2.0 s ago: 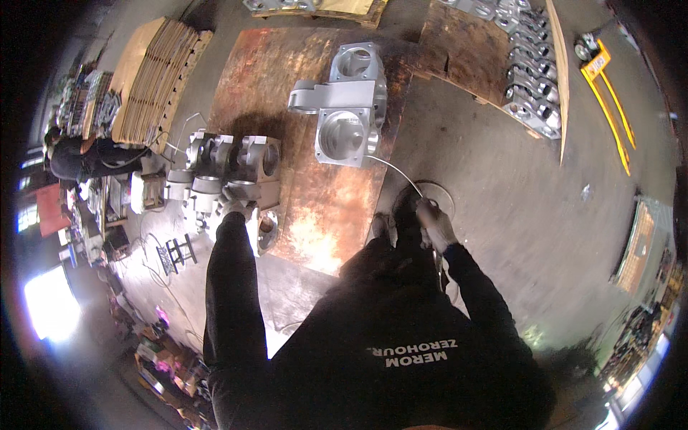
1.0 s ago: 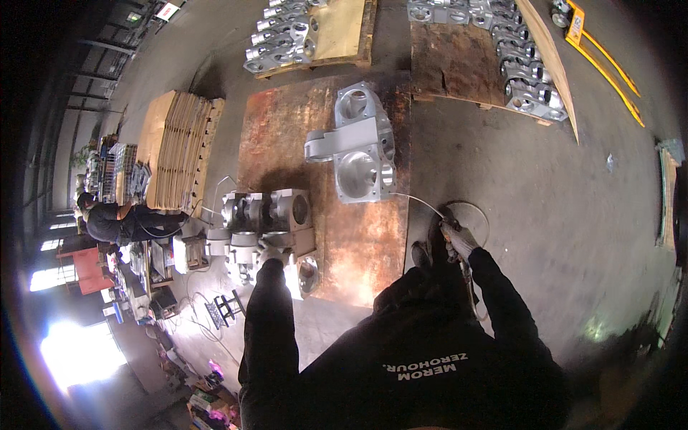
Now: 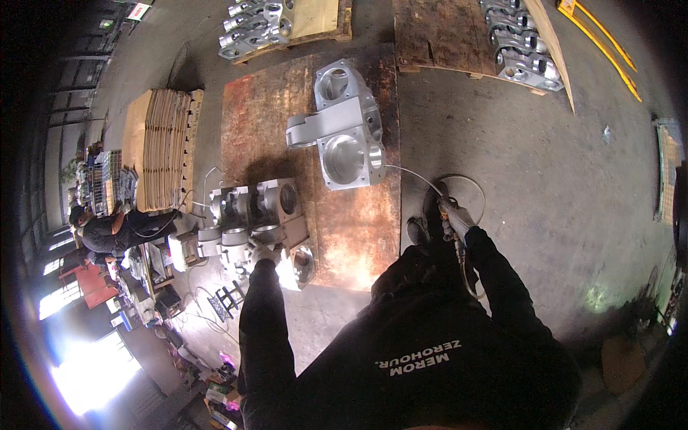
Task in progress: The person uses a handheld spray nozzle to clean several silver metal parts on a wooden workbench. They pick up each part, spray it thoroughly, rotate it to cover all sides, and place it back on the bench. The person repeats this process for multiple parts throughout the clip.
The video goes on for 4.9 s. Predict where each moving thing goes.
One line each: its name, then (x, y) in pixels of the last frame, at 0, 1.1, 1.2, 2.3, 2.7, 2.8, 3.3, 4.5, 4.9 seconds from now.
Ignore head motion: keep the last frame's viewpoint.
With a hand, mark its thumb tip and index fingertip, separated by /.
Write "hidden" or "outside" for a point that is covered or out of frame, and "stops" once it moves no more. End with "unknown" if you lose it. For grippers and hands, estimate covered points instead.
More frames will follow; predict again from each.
air spray gun with long curved nozzle: (444, 197) (443, 178) (443, 178) (435, 169) (443, 166) (452, 159) (434, 152) (430, 123) (441, 122)
left hand: (282, 245)/(245, 235) (284, 246)/(247, 238) (284, 246)/(247, 238) (282, 250)/(248, 239) (282, 251)/(246, 243) (281, 251)/(247, 243) (284, 253)/(247, 245) (285, 258)/(249, 248) (282, 266)/(249, 256)
right hand: (441, 202)/(445, 217) (440, 184)/(443, 198) (439, 183)/(443, 198) (434, 174)/(440, 189) (438, 172)/(442, 186) (444, 167)/(447, 181) (432, 155)/(436, 167) (427, 124)/(430, 141) (431, 123)/(436, 139)

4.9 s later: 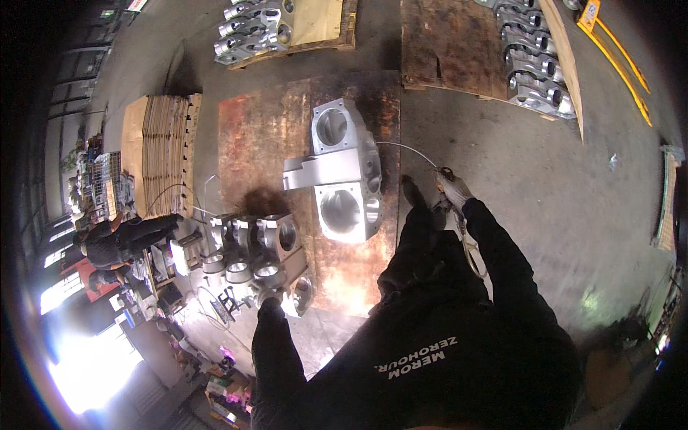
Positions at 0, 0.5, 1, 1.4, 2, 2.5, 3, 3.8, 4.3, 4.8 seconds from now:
air spray gun with long curved nozzle: (441, 171) (437, 162) (425, 158) (437, 162) (449, 163) (433, 167) (420, 160) (435, 178) (422, 174) (439, 211)
left hand: (283, 296)/(252, 287) (287, 290)/(262, 280) (285, 292)/(254, 283) (286, 291)/(252, 283) (287, 289)/(252, 282) (287, 288)/(253, 279) (287, 286)/(252, 277) stops
right hand: (430, 173)/(433, 188) (433, 165)/(436, 181) (421, 160)/(425, 175) (432, 164)/(435, 174) (441, 170)/(443, 179) (428, 169)/(433, 181) (421, 164)/(427, 178) (434, 182)/(436, 194) (418, 180)/(426, 192) (438, 218)/(438, 223)

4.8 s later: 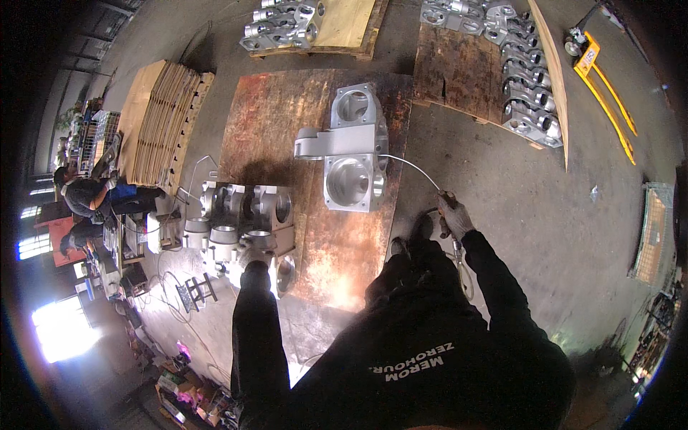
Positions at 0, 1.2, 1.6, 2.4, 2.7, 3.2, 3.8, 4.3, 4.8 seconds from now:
air spray gun with long curved nozzle: (442, 192) (444, 203) (443, 202) (421, 198) (438, 207) (440, 223) (444, 233) (453, 197) (438, 170)
right hand: (441, 198)/(439, 206) (439, 205)/(441, 221) (437, 209)/(437, 217) (422, 201)/(424, 212) (437, 213)/(438, 224) (437, 227)/(438, 237) (442, 237)/(447, 249) (447, 205)/(445, 208) (434, 173)/(432, 173)

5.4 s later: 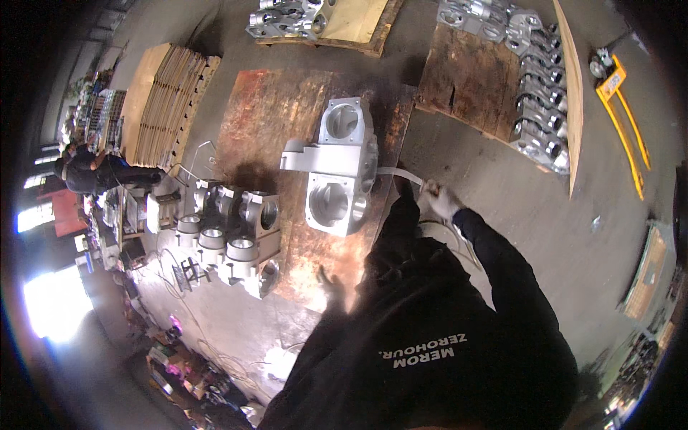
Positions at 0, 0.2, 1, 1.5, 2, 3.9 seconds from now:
air spray gun with long curved nozzle: (426, 185) (468, 173) (416, 119) (476, 141) (480, 124) hidden
silver metal casting with bores: (337, 161) (337, 161) (350, 171) (357, 164) (382, 164) (211, 113)
left hand: (332, 275)/(319, 264) (299, 224)/(287, 222) (297, 178)/(297, 175) (307, 170)/(317, 170) (342, 172)/(343, 179) (208, 120)/(200, 132)
right hand: (423, 189)/(427, 191) (457, 187)/(456, 191) (421, 124)/(429, 111) (486, 137)/(484, 126) (490, 138)/(489, 132) (494, 119)/(492, 115)

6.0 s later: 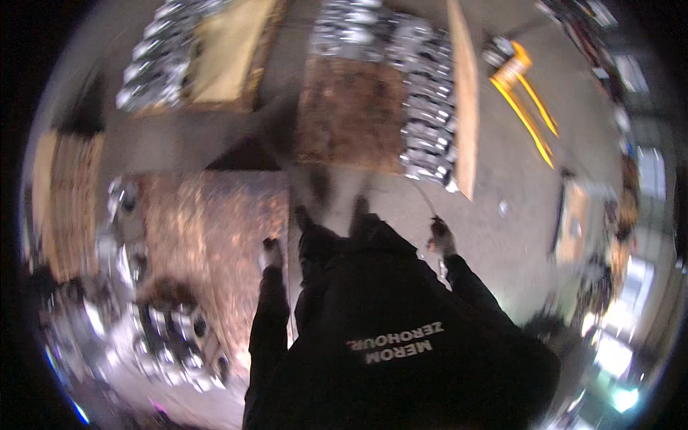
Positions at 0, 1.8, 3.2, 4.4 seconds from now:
air spray gun with long curved nozzle: (436, 220) hidden (459, 160) (382, 94)
silver metal casting with bores: (346, 46) (346, 46) (336, 62) (239, 270)
left hand: (276, 238)/(272, 237) (295, 144)/(289, 141) (337, 63)/(332, 68) (234, 294)/(242, 288)
right hand: (431, 232)/(431, 220) (423, 180)/(424, 180) (448, 158)/(450, 162) (379, 117)/(390, 100)

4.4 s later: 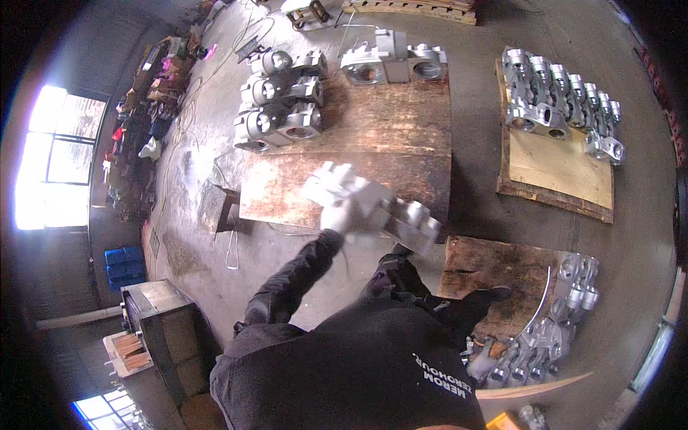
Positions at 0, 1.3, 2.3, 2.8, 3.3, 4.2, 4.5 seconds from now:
air spray gun with long curved nozzle: (512, 342) (453, 375) (453, 400) (443, 407) (487, 398) (447, 342) (413, 322)
silver metal casting with bores: (371, 207) (318, 198) hidden hidden (285, 200) stops
silver metal casting with bores: (572, 285) (572, 285) (570, 281) (555, 289) (551, 292) (386, 215) (394, 216)
left hand: (347, 198)/(352, 205) (333, 168)/(330, 164) (573, 280)/(569, 275) (556, 285)/(553, 281) (548, 287)/(548, 276) (379, 209)/(386, 217) (377, 215)/(371, 208)
right hand: (492, 340)/(505, 348) (446, 364)/(449, 366) (452, 391)/(448, 392) (452, 391)/(450, 391) (559, 293)/(563, 291) (435, 343)/(441, 343) (406, 326)/(421, 325)

